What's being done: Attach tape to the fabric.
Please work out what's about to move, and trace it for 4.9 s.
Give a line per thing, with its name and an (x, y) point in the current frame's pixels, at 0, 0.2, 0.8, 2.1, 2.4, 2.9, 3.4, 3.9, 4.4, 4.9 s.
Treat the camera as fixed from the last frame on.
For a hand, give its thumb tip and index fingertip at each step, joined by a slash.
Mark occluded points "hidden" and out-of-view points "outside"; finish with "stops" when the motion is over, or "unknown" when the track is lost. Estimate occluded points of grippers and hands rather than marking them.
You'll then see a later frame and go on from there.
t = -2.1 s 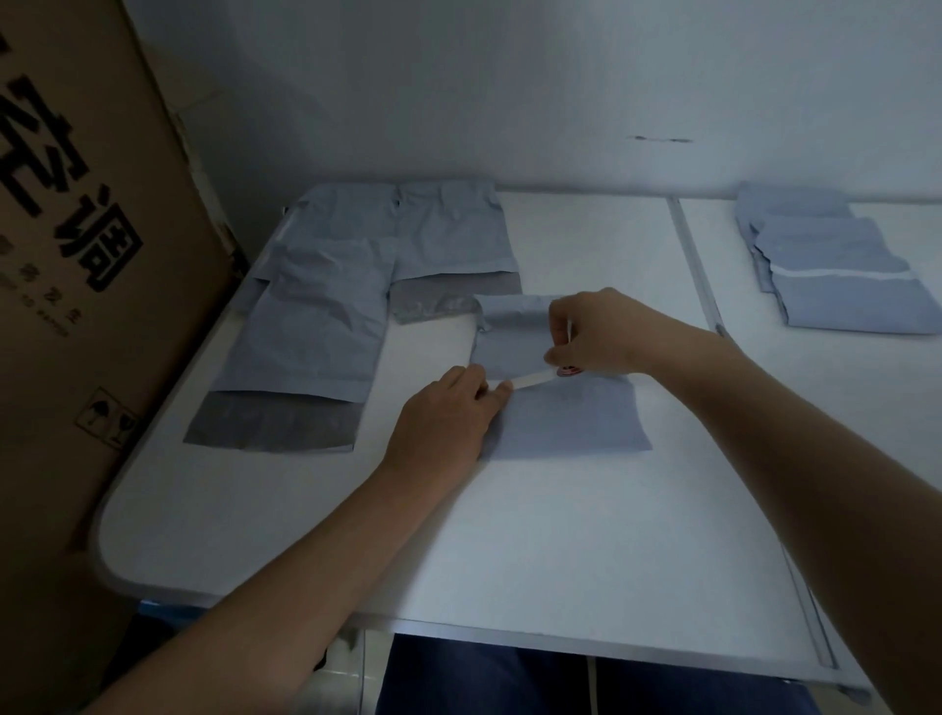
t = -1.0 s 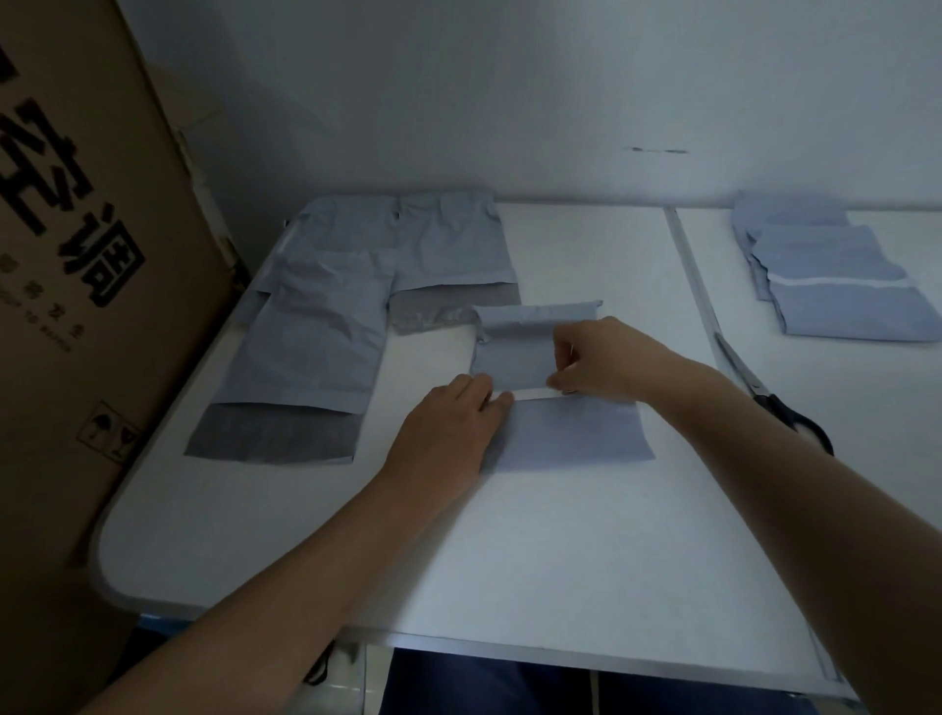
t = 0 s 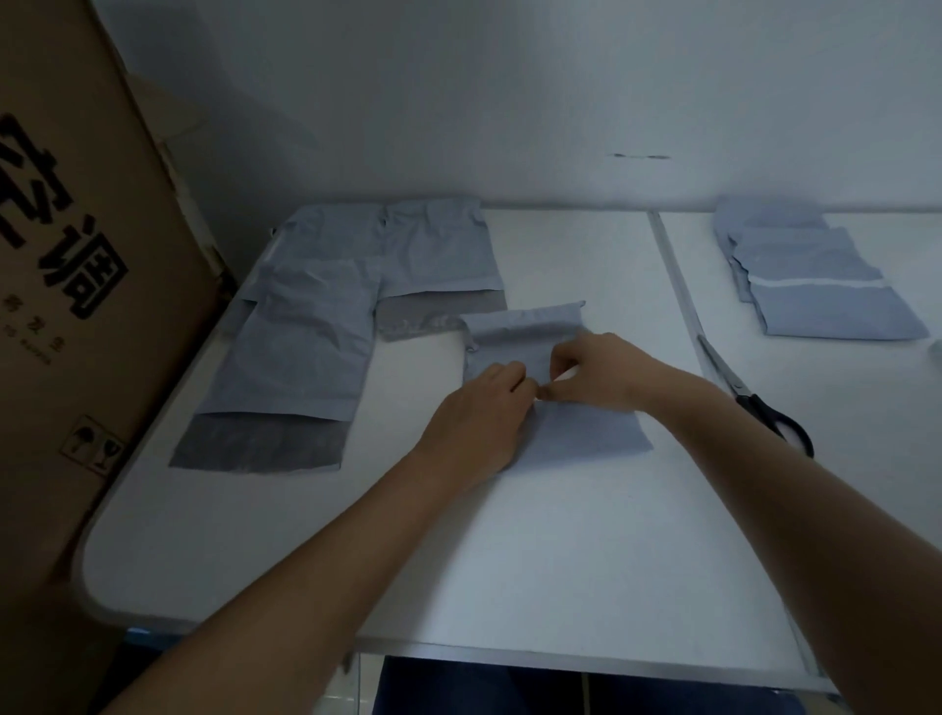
roll of white tape: (567, 376) (568, 380) (550, 375) (586, 376) (594, 375) (598, 371) (600, 372) (604, 373) (612, 369) (614, 365)
left hand: (519, 406)/(517, 407) (523, 409)/(524, 403) (511, 424)/(529, 402) (512, 426)/(528, 397) (513, 429)/(529, 398) (506, 431)/(533, 393) (533, 404)/(551, 391) (557, 406)/(569, 392) (559, 408)/(569, 392) (551, 409)/(564, 392)
right hand: (536, 390)/(557, 386) (542, 373)/(573, 388) (531, 361)/(540, 364) (565, 367)/(582, 366) (570, 369)/(587, 368) (578, 372)/(592, 371) (580, 377)/(589, 376) (587, 348)/(588, 352) (582, 349)/(593, 334) (580, 351)/(590, 348)

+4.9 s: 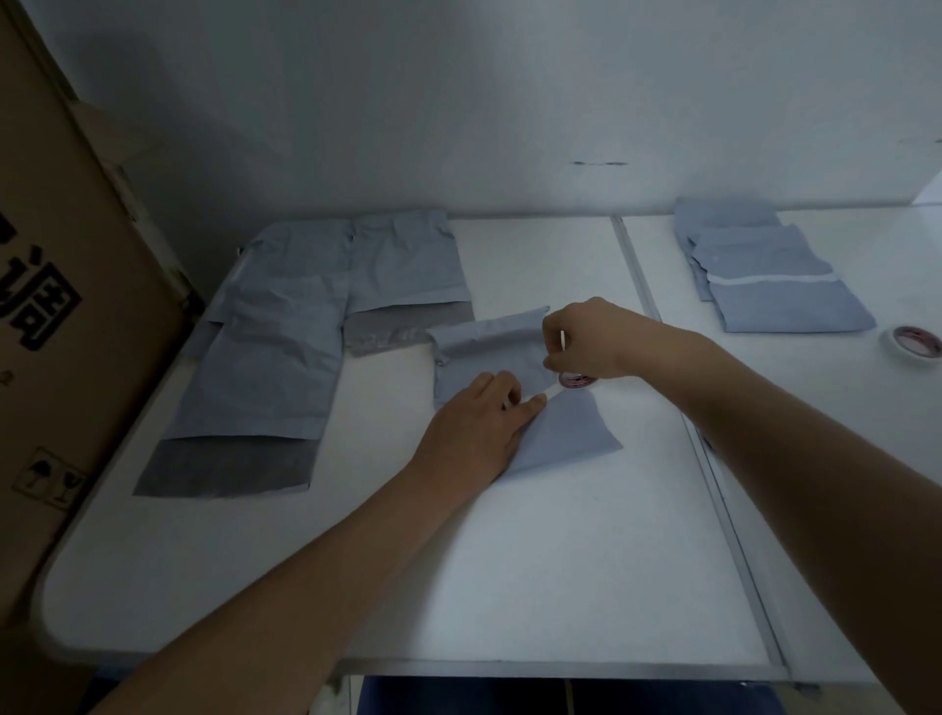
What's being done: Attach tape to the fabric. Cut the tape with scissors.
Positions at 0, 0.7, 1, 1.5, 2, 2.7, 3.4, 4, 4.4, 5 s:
roll of white tape: (577, 370) (594, 379) (594, 376) (598, 374) (601, 374) (609, 372) (596, 391) (605, 390) (612, 388) (615, 390)
left hand: (518, 417)/(532, 399) (513, 426)/(536, 398) (511, 423)/(533, 400) (539, 401)/(535, 407) (542, 414)/(557, 392) (544, 414)/(555, 394) (525, 429)/(557, 402) (524, 440)/(556, 404) stops
right hand: (544, 357)/(553, 354) (576, 369)/(585, 367) (581, 369)/(590, 370) (564, 375)/(582, 373) (576, 357)/(593, 350) (583, 366)/(601, 349) (574, 361)/(578, 367) (589, 366)/(599, 365) (596, 365)/(606, 367) (605, 350)/(608, 364)

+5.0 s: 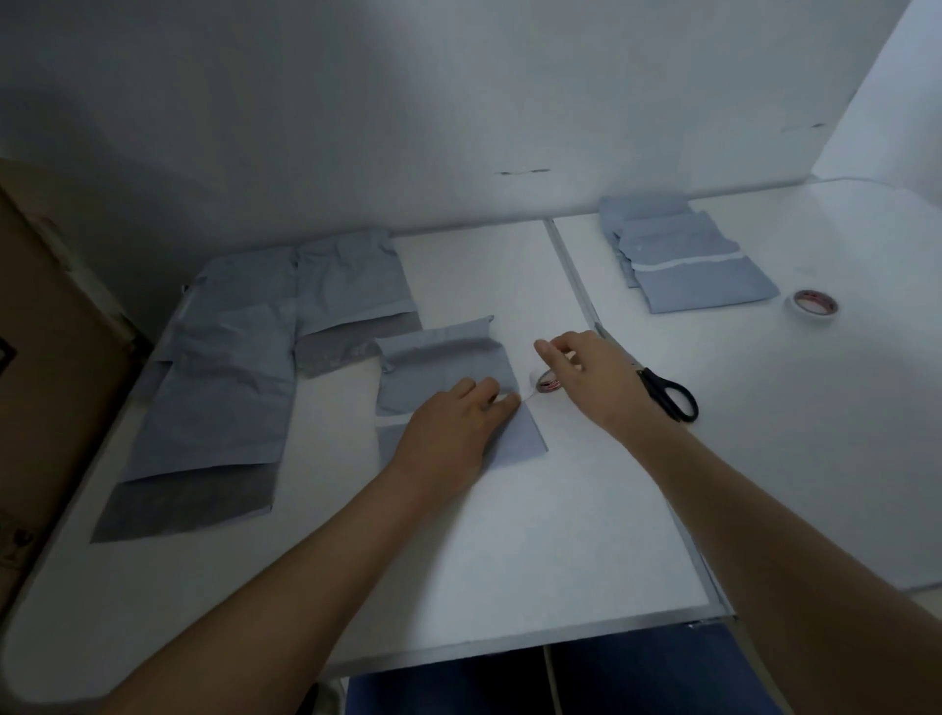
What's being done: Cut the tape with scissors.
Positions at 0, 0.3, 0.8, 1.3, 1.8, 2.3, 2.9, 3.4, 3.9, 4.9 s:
roll of white tape: (549, 377) (552, 381) (552, 381) (552, 381) (552, 381) (552, 381) (552, 381) (552, 381) (589, 375) (631, 378)
black-handled scissors: (648, 379) (638, 371) (640, 382) (596, 351) (564, 373) (585, 448) (568, 448) (572, 456) (586, 408) (535, 355)
left hand: (478, 437)/(505, 401) (481, 433)/(504, 403) (473, 436)/(503, 405) (474, 434)/(504, 403) (473, 433)/(506, 399) (471, 432)/(504, 400) (475, 429)/(503, 401) (482, 425)/(503, 399) (480, 427)/(502, 403) (430, 409)/(454, 370)
right hand: (538, 343)/(546, 356) (654, 388)/(655, 368) (649, 394)/(674, 387) (586, 373)/(568, 373) (549, 405)/(528, 383) (557, 441)/(581, 481) (548, 447)/(558, 470) (550, 457)/(564, 478) (581, 418)/(599, 422) (536, 387)/(522, 368)

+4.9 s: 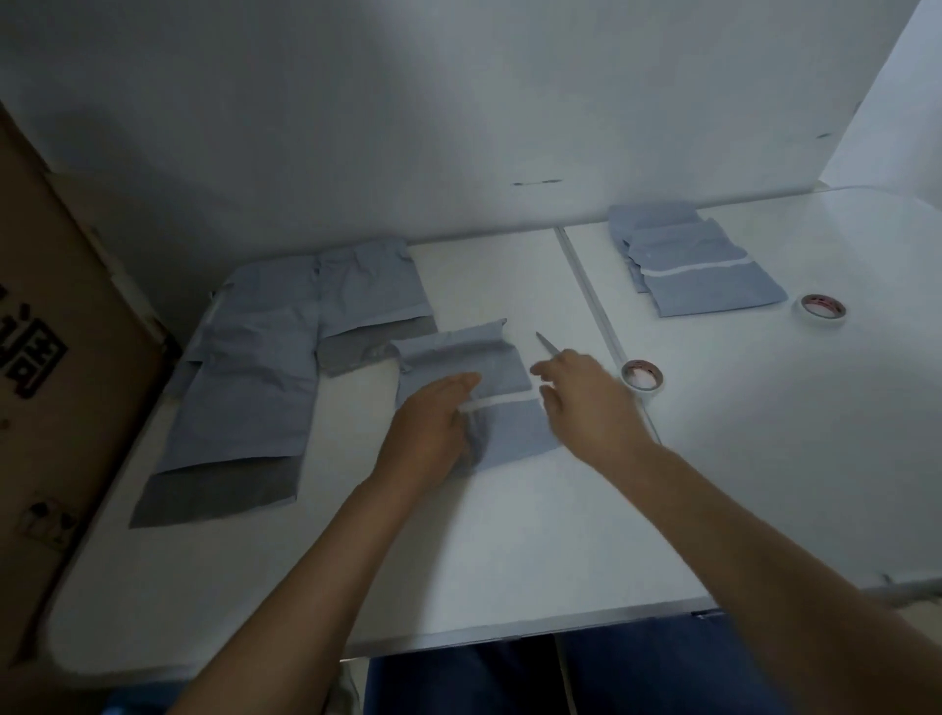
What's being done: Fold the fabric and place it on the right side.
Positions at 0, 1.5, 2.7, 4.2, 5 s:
gray fabric-like pouch: (471, 395) (454, 409) (455, 357) (743, 243) (740, 301)
black-handled scissors: (551, 348) (592, 385) stops
left hand: (448, 406)/(471, 369) (431, 472)/(400, 412) (393, 392)/(395, 382) (670, 272)/(676, 274) (679, 319)/(675, 287)
right hand: (549, 385)/(536, 368) (474, 452)/(520, 390) (526, 350)/(530, 347) (831, 223)/(794, 245) (686, 295)/(686, 283)

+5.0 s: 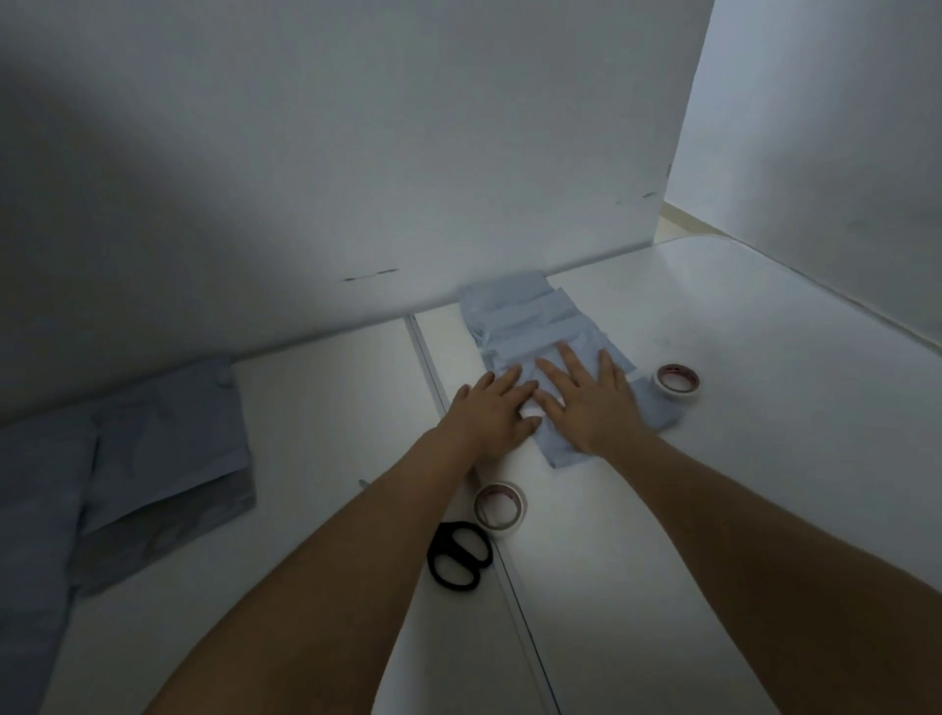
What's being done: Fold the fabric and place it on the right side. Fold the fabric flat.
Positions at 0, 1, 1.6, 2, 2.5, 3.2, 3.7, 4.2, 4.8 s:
gray fabric-like pouch: (29, 575) (29, 575) (163, 655) (178, 659) (273, 637) (263, 590) (273, 497) (307, 606) (289, 663)
left hand: (537, 416)/(531, 375) (150, 579)/(127, 528) (103, 685)/(130, 681) outside outside/(81, 637) (9, 683)/(36, 647) (84, 518)/(94, 500) (163, 708)/(198, 687) outside
right hand: (535, 393)/(542, 367) (216, 555)/(232, 484) (183, 637)/(196, 571) outside/(154, 647) (235, 670)/(251, 685) (248, 588)/(229, 584) (302, 493)/(278, 462) (380, 589)/(343, 594) (408, 707)/(357, 697)

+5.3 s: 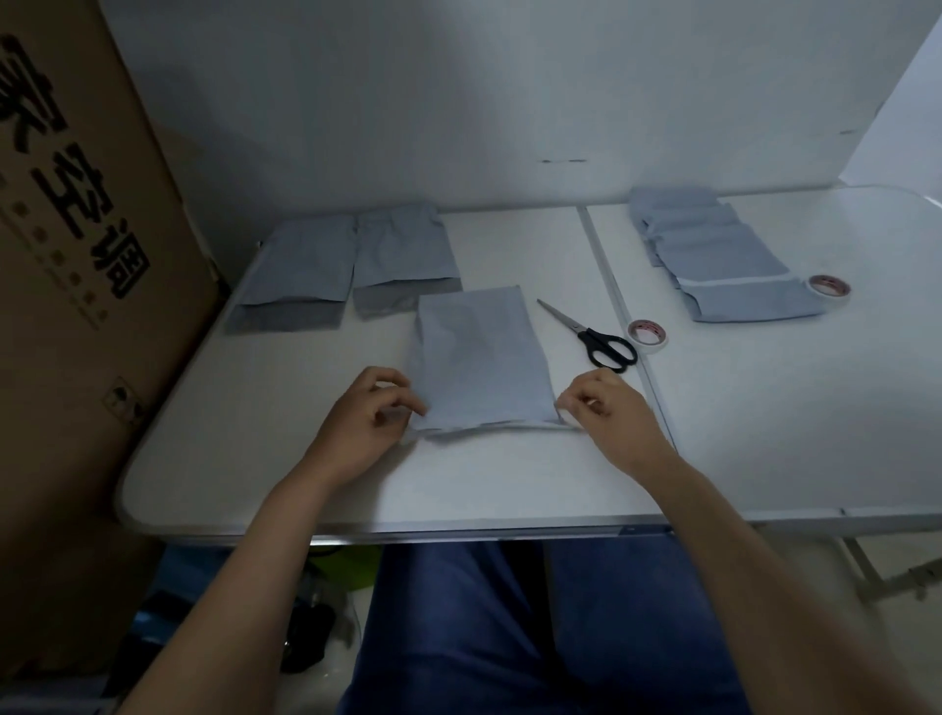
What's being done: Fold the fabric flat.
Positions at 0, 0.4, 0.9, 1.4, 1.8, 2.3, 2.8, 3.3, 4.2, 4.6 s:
gray fabric-like pouch: (481, 369) (473, 385) (470, 388) (480, 400) (482, 399) (492, 393) (492, 386) (488, 359) stops
left hand: (396, 418)/(424, 413) (389, 333)/(396, 325) (421, 306)/(416, 322) (420, 293)/(416, 309) (440, 304)/(453, 281) (475, 377)/(482, 367) (451, 427)/(452, 424) (415, 335)/(427, 360) (432, 385)/(439, 375) (439, 390)/(447, 379)
right hand: (567, 405)/(558, 408) (515, 358)/(497, 343) (457, 367)/(461, 329) (465, 378)/(461, 343) (470, 381)/(466, 345) (521, 382)/(505, 375) (573, 402)/(537, 406) (548, 377)/(557, 372) (556, 383)/(544, 367) (498, 405)/(489, 393)

